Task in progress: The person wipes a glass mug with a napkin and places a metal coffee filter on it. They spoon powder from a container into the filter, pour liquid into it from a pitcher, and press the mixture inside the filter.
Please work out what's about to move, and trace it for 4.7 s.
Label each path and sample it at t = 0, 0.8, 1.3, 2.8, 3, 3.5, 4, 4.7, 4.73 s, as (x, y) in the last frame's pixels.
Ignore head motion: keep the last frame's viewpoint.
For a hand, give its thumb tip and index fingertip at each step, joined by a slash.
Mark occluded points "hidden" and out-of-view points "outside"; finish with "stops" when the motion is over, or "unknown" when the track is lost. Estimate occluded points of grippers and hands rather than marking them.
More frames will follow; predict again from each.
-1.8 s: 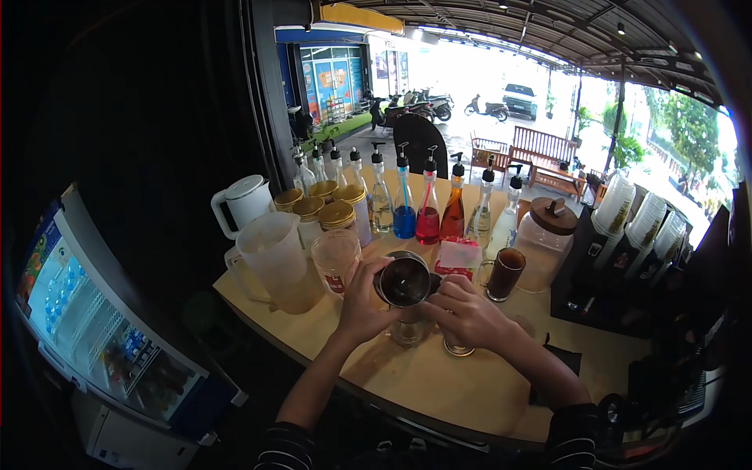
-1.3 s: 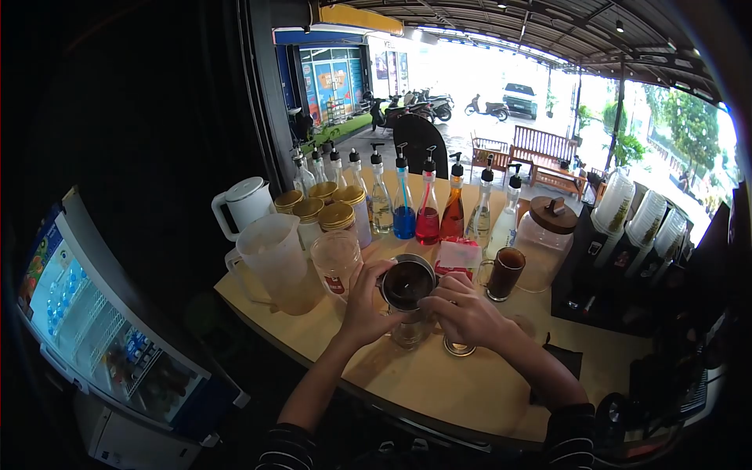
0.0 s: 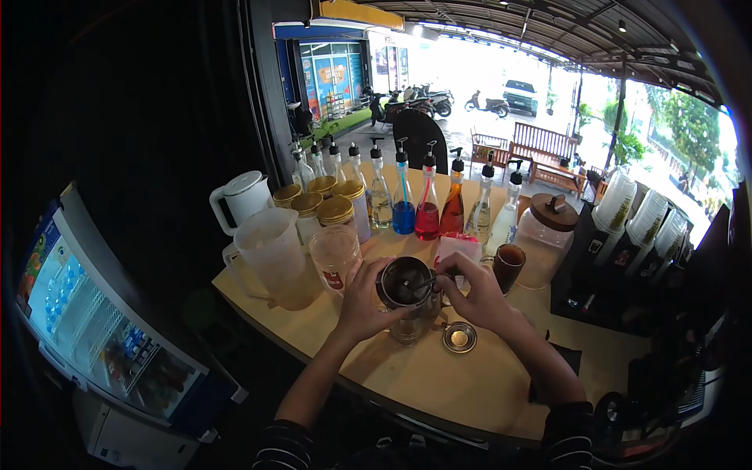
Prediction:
metal spoon: (427, 283) (417, 280) (401, 273) (378, 269) (378, 270) (377, 270) (368, 268) stops
small steel pitcher: hidden (432, 291) (432, 291) (434, 243) (427, 243) (431, 245) (429, 243) (434, 239) (435, 240)
left hand: (411, 307)/(392, 260) (416, 316)/(396, 264) (403, 279)/(402, 271) (376, 269)/(380, 264) (378, 269)/(382, 264) (376, 269)/(380, 263) (362, 262)/(366, 259) stops
right hand: (442, 282)/(439, 278) (412, 278)/(423, 270) (438, 261)/(439, 251) (451, 228)/(458, 226) (440, 229)/(452, 227) (443, 230)/(452, 229) (440, 227)/(451, 225) stops

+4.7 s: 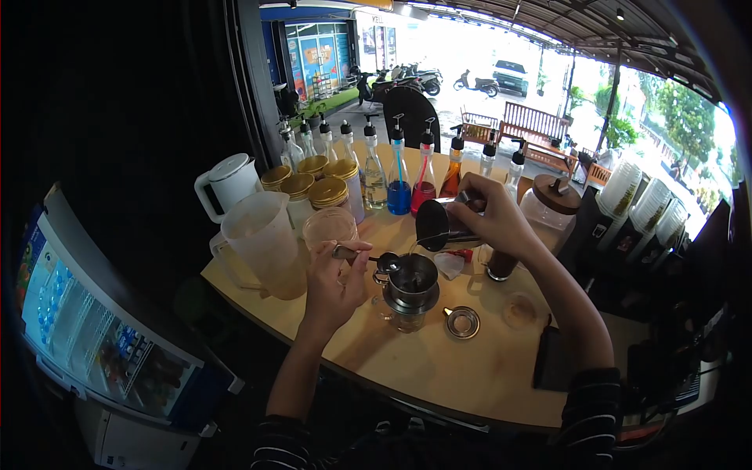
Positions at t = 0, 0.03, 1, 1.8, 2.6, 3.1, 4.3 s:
metal coffee filter: (411, 282) (411, 282) (411, 282) (411, 282) (411, 277) (412, 276) (403, 259)
metal spoon: (369, 257) (369, 257) (381, 260) (406, 271) (433, 277) (433, 274) (430, 251)
small steel pitcher: (447, 224) (447, 225) (479, 263) (469, 281) (494, 302) stops
left hand: (363, 254)/(366, 249) (364, 254)/(367, 249) (388, 262)/(387, 254) (405, 270)/(401, 263) (418, 304)/(397, 258) (425, 302)/(397, 255) (410, 288)/(388, 238)
right hand: (450, 207)/(464, 204) (452, 207)/(465, 204) (495, 241)/(501, 249) (490, 278)/(497, 273) (441, 287)/(438, 276) (439, 278)/(436, 273) (439, 248)/(432, 246)

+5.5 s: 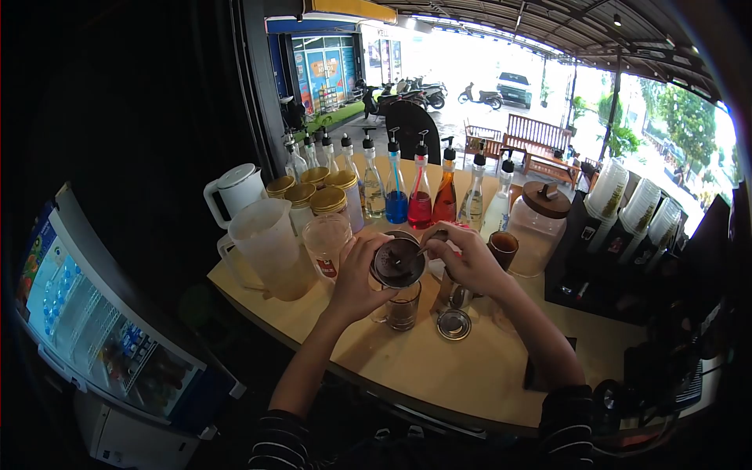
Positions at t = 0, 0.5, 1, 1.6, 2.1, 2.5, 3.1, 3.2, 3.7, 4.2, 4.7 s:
metal coffee filter: (397, 261) (395, 256) (394, 256) (397, 259) (400, 265) (400, 275) (402, 283) stops
metal spoon: (422, 249) (468, 244) (459, 302) (453, 317) (450, 319) (451, 319) (452, 327) stops
clear plastic powder container with red label: (328, 247) (328, 247) (328, 247) (328, 247) (328, 247) (328, 247) (328, 247) (328, 247) (330, 261) (339, 265) (339, 266)
left hand: (401, 285)/(389, 241) (407, 282)/(384, 230) (405, 278)/(381, 232) (407, 283)/(385, 234) (404, 288)/(387, 243) (408, 297)/(386, 249) (398, 296)/(373, 252) (359, 291)/(323, 259) (343, 297)/(313, 266) stops
right hand: (431, 243)/(426, 241) (502, 229)/(492, 231) (467, 300)/(469, 300) (462, 330)/(465, 323) (460, 337)/(463, 331) (453, 326)/(457, 319) (430, 269)/(434, 263) (417, 254)/(421, 248) (324, 247)/(328, 247) (346, 279)/(351, 272) (347, 289)/(342, 278)

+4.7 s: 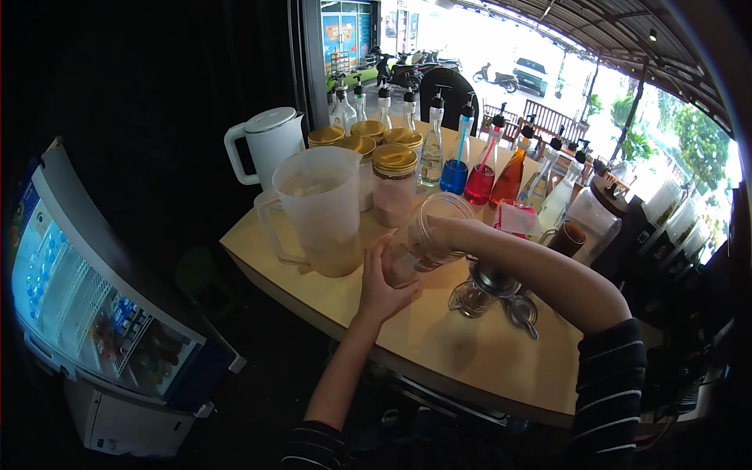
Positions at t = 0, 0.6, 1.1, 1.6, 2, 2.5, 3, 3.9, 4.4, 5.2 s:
clear plastic powder container with red label: (423, 241) (423, 240) (422, 241) (421, 240) (417, 236) (402, 229) stops
white plastic spoon: hidden hidden hidden (428, 237) (452, 209) (552, 238) (542, 239) (533, 251) (528, 258) (535, 255)
right hand: (415, 267)/(405, 253) (426, 267)/(415, 252) (428, 251)/(427, 242) (451, 233)/(439, 232) (487, 209)/(478, 202) (578, 248)/(573, 243) (567, 254)/(562, 245) unknown

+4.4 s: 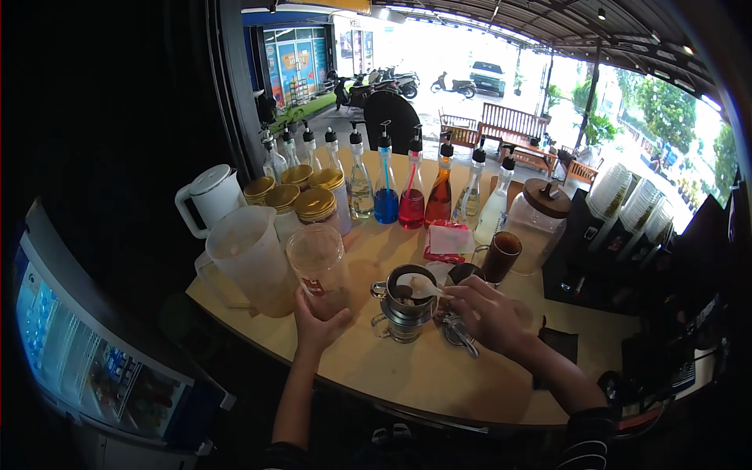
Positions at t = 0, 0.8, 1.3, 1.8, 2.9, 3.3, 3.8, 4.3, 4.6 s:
small steel pitcher: (463, 280) (463, 280) (463, 280) (463, 280) (475, 272) (454, 266) stops
white plastic spoon: (428, 289) (433, 285) (329, 242) hidden hidden hidden hidden hidden hidden
left hand: (348, 312)/(310, 282) (349, 312)/(309, 281) (346, 312)/(311, 281) (336, 309)/(293, 286) (413, 321)/(396, 279) stops
right hand: (457, 301)/(451, 290) (470, 305)/(461, 293) (347, 235)/(331, 232) (484, 260)/(482, 246) (489, 249)/(496, 249) (462, 235)/(469, 231) (451, 238)/(464, 232) (455, 236)/(472, 232) (455, 229)/(458, 220)

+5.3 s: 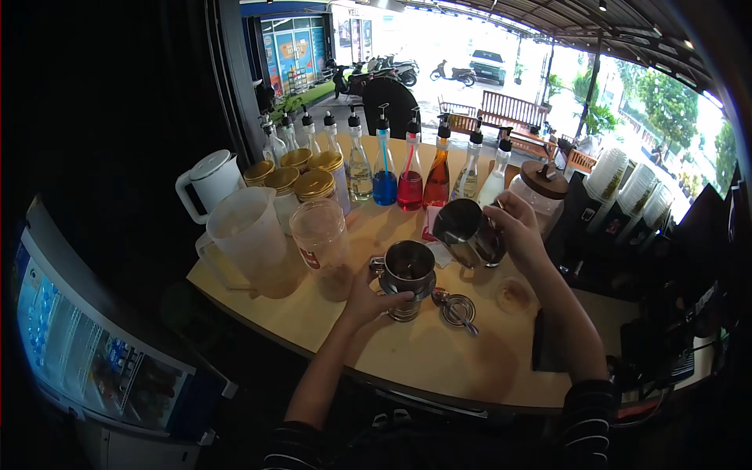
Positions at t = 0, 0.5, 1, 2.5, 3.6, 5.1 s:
metal spoon: (456, 311) (456, 311) (456, 311) (412, 258) (412, 257) (418, 258)
small steel pitcher: (468, 233) (481, 271) (461, 273) stops
right hand: (483, 209)/(487, 209) (492, 258)/(498, 262) (493, 266)/(499, 265) (429, 254)/(424, 252) stops

